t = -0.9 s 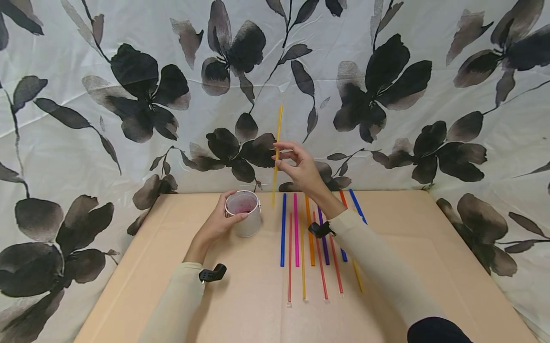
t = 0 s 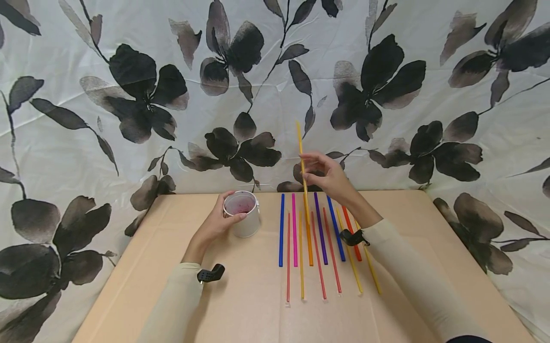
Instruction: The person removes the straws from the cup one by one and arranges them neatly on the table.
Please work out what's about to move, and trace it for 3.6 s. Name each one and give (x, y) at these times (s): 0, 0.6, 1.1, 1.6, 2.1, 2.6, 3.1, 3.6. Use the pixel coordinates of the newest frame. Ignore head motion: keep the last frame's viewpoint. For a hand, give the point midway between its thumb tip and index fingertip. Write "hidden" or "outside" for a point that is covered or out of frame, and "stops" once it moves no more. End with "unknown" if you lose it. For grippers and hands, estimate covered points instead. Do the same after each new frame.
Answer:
yellow straw: (303, 172) (328, 188) (347, 199) (367, 213) (378, 230) (382, 240) (385, 253) (387, 260)
right hand: (301, 167) (326, 180) (344, 187) (360, 200) (372, 214) (375, 225) (376, 240) (377, 246)

